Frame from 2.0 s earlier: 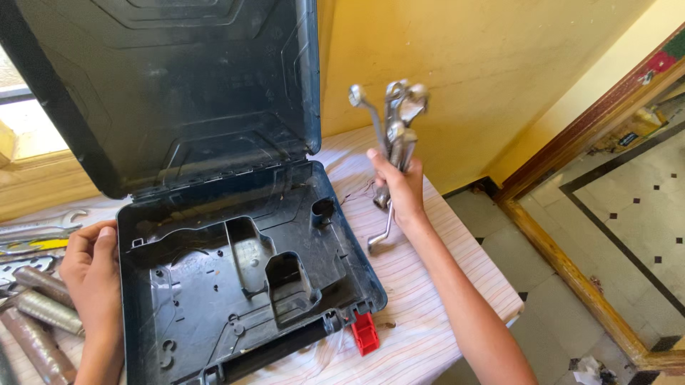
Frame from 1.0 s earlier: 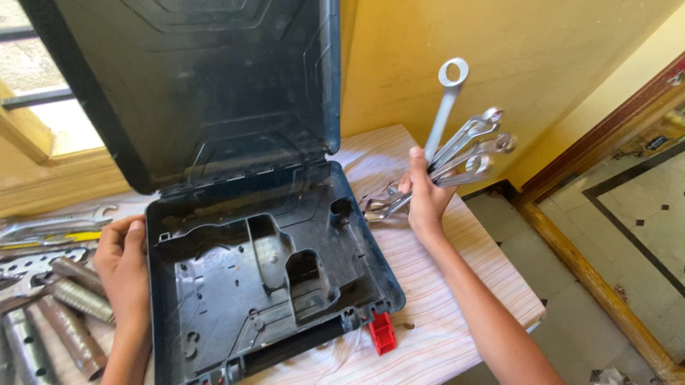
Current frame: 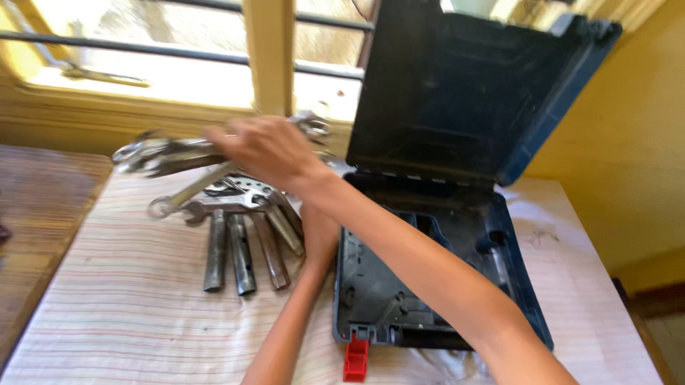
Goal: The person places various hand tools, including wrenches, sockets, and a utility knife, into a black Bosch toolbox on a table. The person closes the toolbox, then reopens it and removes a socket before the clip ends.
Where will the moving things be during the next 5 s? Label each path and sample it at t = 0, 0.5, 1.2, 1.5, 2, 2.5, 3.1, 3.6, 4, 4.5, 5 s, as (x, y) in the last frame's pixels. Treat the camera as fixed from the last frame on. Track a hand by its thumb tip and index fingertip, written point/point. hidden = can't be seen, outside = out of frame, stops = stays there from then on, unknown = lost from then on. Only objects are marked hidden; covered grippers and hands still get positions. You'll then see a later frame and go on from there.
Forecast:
bunch of ring wrenches: (219, 158) (221, 175) (222, 175) (236, 181) (236, 181) (236, 181) hidden hidden hidden hidden hidden
small silver ring wrench: hidden hidden hidden (261, 203) (261, 203) (261, 199) (262, 202) (314, 198) (366, 221) (373, 233) (419, 222)
left hand: (339, 192)/(336, 187) (335, 185)/(338, 186) (334, 190)/(332, 180) (333, 195)/(338, 186) (331, 181)/(326, 173) (306, 188)/(300, 176) (292, 195)/(285, 185) (330, 184)/(351, 160) (371, 232)/(412, 208) (384, 241)/(405, 226) (382, 220)/(389, 209)
right hand: (229, 137)/(223, 131) (225, 169)/(215, 156) (245, 181)/(241, 147) (339, 233)/(333, 209) (534, 194)/(532, 189) (518, 207)/(517, 202) (511, 214)/(510, 208) (517, 208)/(515, 202) (480, 248)/(492, 202) (450, 265)/(450, 251) (485, 235)/(486, 233)

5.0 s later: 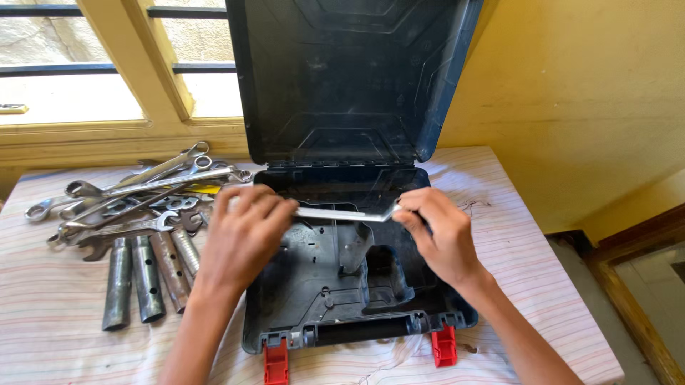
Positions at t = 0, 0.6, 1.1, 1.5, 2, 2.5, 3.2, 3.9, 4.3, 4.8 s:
small silver ring wrench: (319, 213) (370, 199) (362, 185) (335, 194) (335, 199) (333, 192) stops
silver offset ring wrench: (158, 183) (158, 183) (158, 183) (158, 183) (158, 183) (158, 183) (158, 183) (164, 205) (206, 210) (293, 250)
left hand: (288, 217)/(293, 204) (283, 210)/(282, 199) (279, 204)/(278, 185) (278, 204)/(279, 193) (276, 203)/(278, 195) (274, 205)/(277, 196) (225, 197)/(211, 170) (202, 191)/(210, 195) (244, 195)/(261, 175) (329, 281)/(347, 259)
right hand: (391, 215)/(397, 213) (452, 170)/(433, 185) (444, 173)/(431, 184) (405, 195)/(401, 188) (397, 194)/(401, 192) (392, 204)/(396, 197) (390, 202)/(396, 191) (389, 205)/(396, 190) (380, 217)/(379, 190) (358, 282)/(359, 250)

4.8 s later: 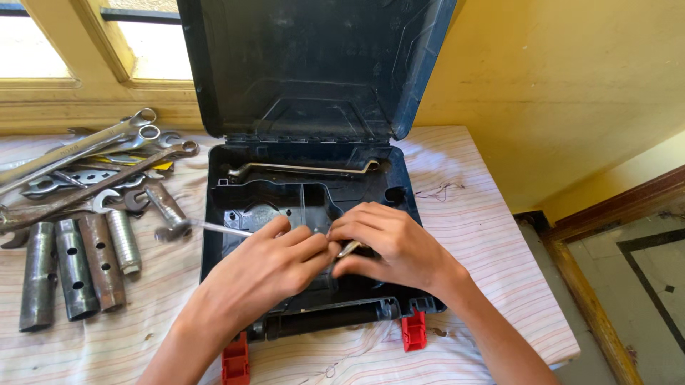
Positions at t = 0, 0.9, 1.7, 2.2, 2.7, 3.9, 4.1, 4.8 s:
silver offset ring wrench: (262, 237) (320, 176) (316, 186) (312, 175) stops
rusty brown ring wrench: (94, 189) (94, 189) (94, 189) (94, 189) (90, 181) (131, 168) (229, 192) (297, 214)
left hand: (302, 269)/(323, 246) (237, 196)/(247, 161) (253, 202)/(250, 173) (251, 203)/(247, 174) (146, 175)/(143, 163) (144, 159)/(136, 156) (230, 199)/(255, 180) (260, 237)/(301, 203)
right hand: (334, 272)/(336, 238) (385, 187)/(386, 181) (377, 185)/(373, 176) (372, 190)/(370, 182) (375, 186)/(373, 182) (388, 177)/(387, 165) (376, 193)/(381, 161) (355, 220)/(354, 211)

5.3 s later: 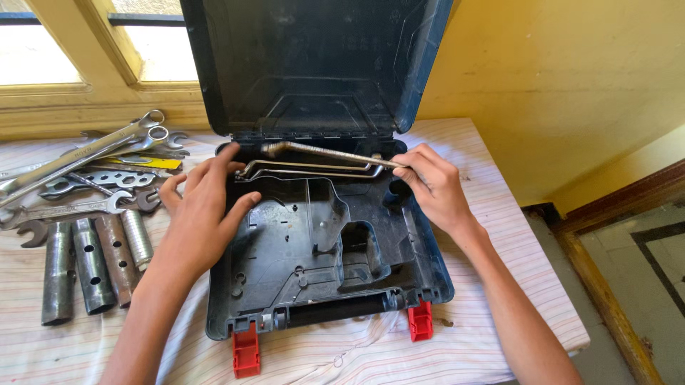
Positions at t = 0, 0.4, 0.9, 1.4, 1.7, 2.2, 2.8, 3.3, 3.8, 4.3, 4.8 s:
rusty brown ring wrench: (342, 156) (313, 161) (319, 159) (317, 165) stops
thick chrome ring wrench: (70, 160) (70, 160) (70, 160) (70, 160) (72, 166) (75, 174) (268, 170) (292, 189) (316, 166) (311, 175) (311, 175)
slim chrome ring wrench: (75, 168) (75, 168) (75, 168) (75, 168) (75, 168) (75, 168) (75, 168) (75, 168) (75, 168) (75, 168) (94, 189)
left hand: (256, 197)/(233, 149) (264, 209)/(240, 165) (242, 186)/(226, 157) (68, 178)/(51, 152) (78, 177)/(62, 163) (82, 172)/(85, 171) (231, 170)/(238, 167) (247, 203)/(267, 180) (237, 188)/(240, 167) (231, 186)/(228, 170) (110, 185)/(97, 181)
right hand: (393, 172)/(392, 161) (370, 167)/(368, 157) (376, 162)/(376, 155) (430, 128)/(429, 125) (425, 131)/(425, 131) (392, 152)/(389, 144) (371, 179)/(380, 140) (355, 192)/(351, 181) (358, 176)/(361, 174) (359, 186)/(350, 171) (355, 188)/(352, 172)

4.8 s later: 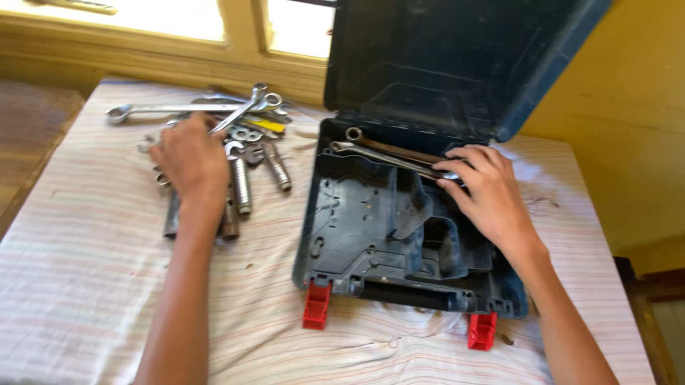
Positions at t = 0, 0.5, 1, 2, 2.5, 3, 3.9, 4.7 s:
slim chrome ring wrench: (214, 132) (260, 97) (372, 169) (388, 172) (402, 157) (410, 159) (417, 157) (411, 159)
left hand: (219, 132)/(210, 126) (259, 106)/(253, 95) (357, 177)/(365, 168) (361, 174)/(358, 165) (352, 162)/(348, 153) (341, 155)/(351, 139) (339, 160)/(342, 152) (223, 131)/(211, 102)
right hand: (441, 184)/(441, 168) (436, 185)/(446, 145) (430, 202)/(438, 147) (439, 186)/(445, 176) (475, 162)/(473, 157) (476, 169)/(475, 161) (479, 163)/(481, 152) (466, 175)/(470, 158)

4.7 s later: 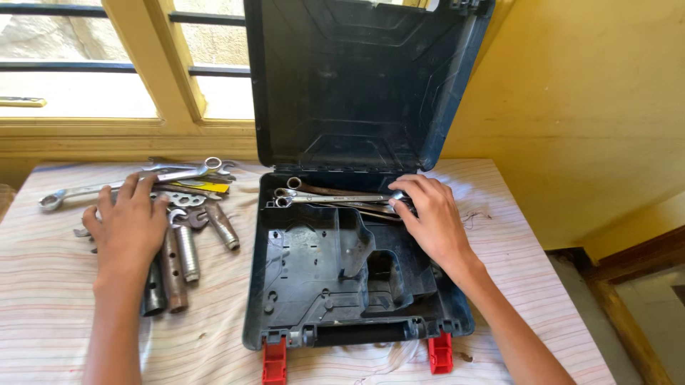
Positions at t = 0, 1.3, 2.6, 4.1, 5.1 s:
large silver ring wrench: (131, 184) (243, 207) (340, 179) (346, 195) (346, 195)
small silver open-end wrench: (140, 223) (140, 223) (140, 223) (136, 221) (123, 189)
left hand: (165, 200)/(150, 175) (257, 207)/(259, 199) (293, 218)/(285, 178) (173, 210)/(170, 202) (138, 173)/(138, 174)
right hand: (393, 203)/(395, 188) (387, 211)/(395, 174) (392, 201)/(399, 196) (386, 215)/(394, 192) (384, 213)/(394, 192)

